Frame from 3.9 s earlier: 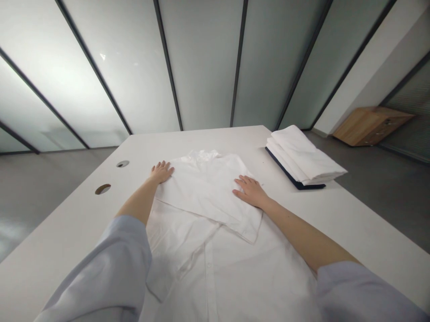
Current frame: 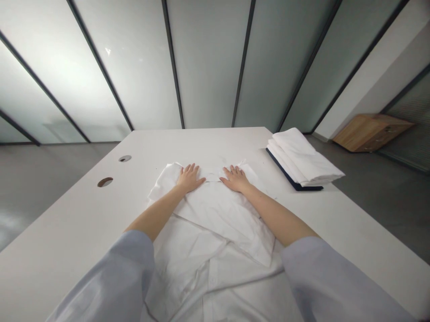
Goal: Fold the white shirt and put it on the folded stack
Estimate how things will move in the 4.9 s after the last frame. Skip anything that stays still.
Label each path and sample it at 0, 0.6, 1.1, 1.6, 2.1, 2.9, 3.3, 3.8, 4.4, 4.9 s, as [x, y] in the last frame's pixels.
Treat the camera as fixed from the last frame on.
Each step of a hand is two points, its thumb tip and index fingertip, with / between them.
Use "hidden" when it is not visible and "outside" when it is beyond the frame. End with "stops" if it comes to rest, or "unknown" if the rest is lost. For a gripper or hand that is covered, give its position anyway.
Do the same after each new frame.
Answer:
white shirt: [214, 240] [213, 216] [211, 194] [211, 183] [210, 180] [210, 171] [211, 172] [211, 170] [210, 166] [209, 164]
left hand: [205, 179]/[199, 167] [210, 175]/[202, 166] [213, 181]/[206, 172] [211, 175]/[204, 168] [214, 194]/[203, 175] [218, 207]/[206, 183] [201, 187]/[198, 185] [205, 188]/[200, 184] [212, 201]/[210, 196] [187, 191]/[195, 186]
right hand: [219, 178]/[224, 168] [215, 182]/[220, 174] [216, 172]/[220, 164] [221, 181]/[225, 172] [225, 180]/[227, 171] [225, 183]/[226, 177] [230, 184]/[231, 185] [224, 185]/[227, 183] [217, 196]/[218, 190] [235, 192]/[226, 188]

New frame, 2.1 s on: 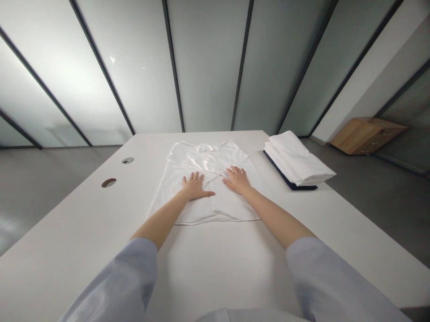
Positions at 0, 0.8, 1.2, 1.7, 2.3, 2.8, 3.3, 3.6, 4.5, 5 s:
white shirt: [210, 180] [210, 172] [210, 172] [210, 171] [209, 167] [209, 165] [210, 164] [211, 170] [213, 203] [211, 183]
left hand: [214, 194]/[203, 175] [217, 206]/[206, 183] [201, 186]/[198, 185] [205, 187]/[200, 184] [211, 200]/[209, 195] [187, 190]/[195, 186] [170, 190]/[177, 187] [164, 164]/[168, 162] [169, 188]/[169, 191] [169, 162]/[170, 159]
right hand: [224, 180]/[226, 172] [224, 183]/[225, 178] [229, 183]/[229, 185] [223, 185]/[225, 183] [216, 195]/[217, 189] [233, 191]/[225, 188] [256, 188]/[246, 183] [265, 160]/[258, 159] [257, 188]/[255, 189] [251, 158]/[249, 157]

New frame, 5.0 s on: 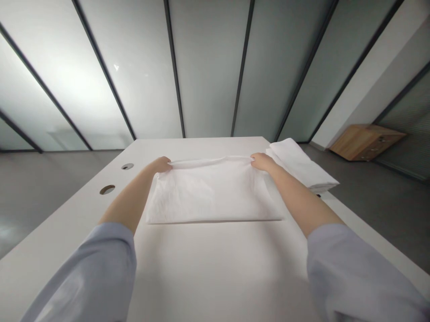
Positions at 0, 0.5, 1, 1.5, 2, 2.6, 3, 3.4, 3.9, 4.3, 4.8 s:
white shirt: [212, 190] [211, 193] [211, 193] [212, 187] [210, 184] [208, 185] [206, 183] [202, 178] [216, 198] stops
left hand: [169, 168]/[171, 164] [206, 173]/[202, 168] [179, 178]/[171, 171] [205, 187]/[196, 179] [209, 189]/[208, 181] [179, 190]/[175, 181] [200, 198]/[197, 186] [210, 190]/[197, 184] [205, 185]/[205, 183] [198, 185]/[190, 183] [191, 178]/[185, 169]
right hand: [253, 164]/[250, 163] [218, 173]/[219, 169] [242, 177]/[246, 172] [238, 174]/[240, 168] [213, 189]/[213, 184] [240, 187]/[241, 179] [239, 178]/[242, 167] [228, 183]/[229, 177] [238, 182]/[239, 183] [238, 180]/[238, 181] [240, 180]/[239, 173]

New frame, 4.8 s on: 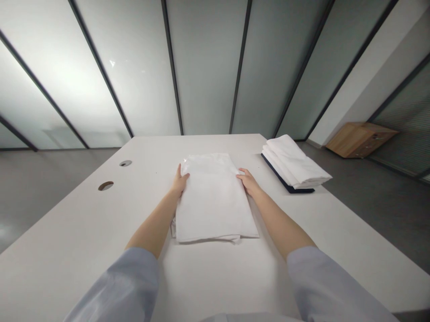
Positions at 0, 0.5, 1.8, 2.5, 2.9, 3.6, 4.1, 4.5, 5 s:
white shirt: [212, 194] [211, 194] [209, 160] [208, 176] [209, 178] [209, 179] [208, 181] [209, 182] [210, 185]
left hand: [189, 174]/[183, 165] [192, 183]/[193, 173] [184, 180]/[191, 173] [186, 187]/[186, 183] [182, 190]/[189, 181] [183, 178]/[184, 181] [181, 176]/[178, 167] [198, 186]/[198, 176] [180, 177]/[175, 167]
right hand: [237, 176]/[236, 169] [237, 183]/[230, 172] [241, 174]/[233, 166] [231, 192]/[227, 179] [233, 191]/[227, 180] [235, 178]/[233, 177] [234, 177]/[234, 170] [222, 186]/[220, 177] [224, 179]/[224, 177]

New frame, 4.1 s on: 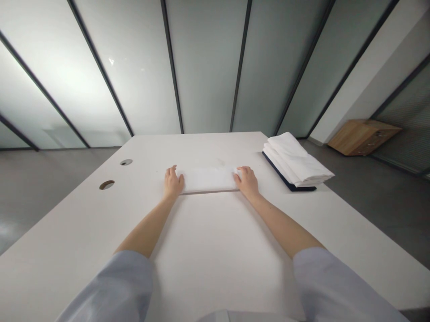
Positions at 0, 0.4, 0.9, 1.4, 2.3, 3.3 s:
white shirt: [209, 180] [210, 181] [211, 184] [210, 184] [256, 176] [292, 150]
left hand: [182, 175]/[178, 166] [199, 185]/[198, 175] [181, 176]/[175, 166] [181, 178]/[175, 169] [183, 180]/[178, 171] [183, 181]/[180, 174]
right hand: [235, 175]/[235, 169] [223, 185]/[221, 176] [225, 178]/[224, 176] [215, 184]/[215, 182] [259, 165]/[266, 170] [305, 149]/[310, 150]

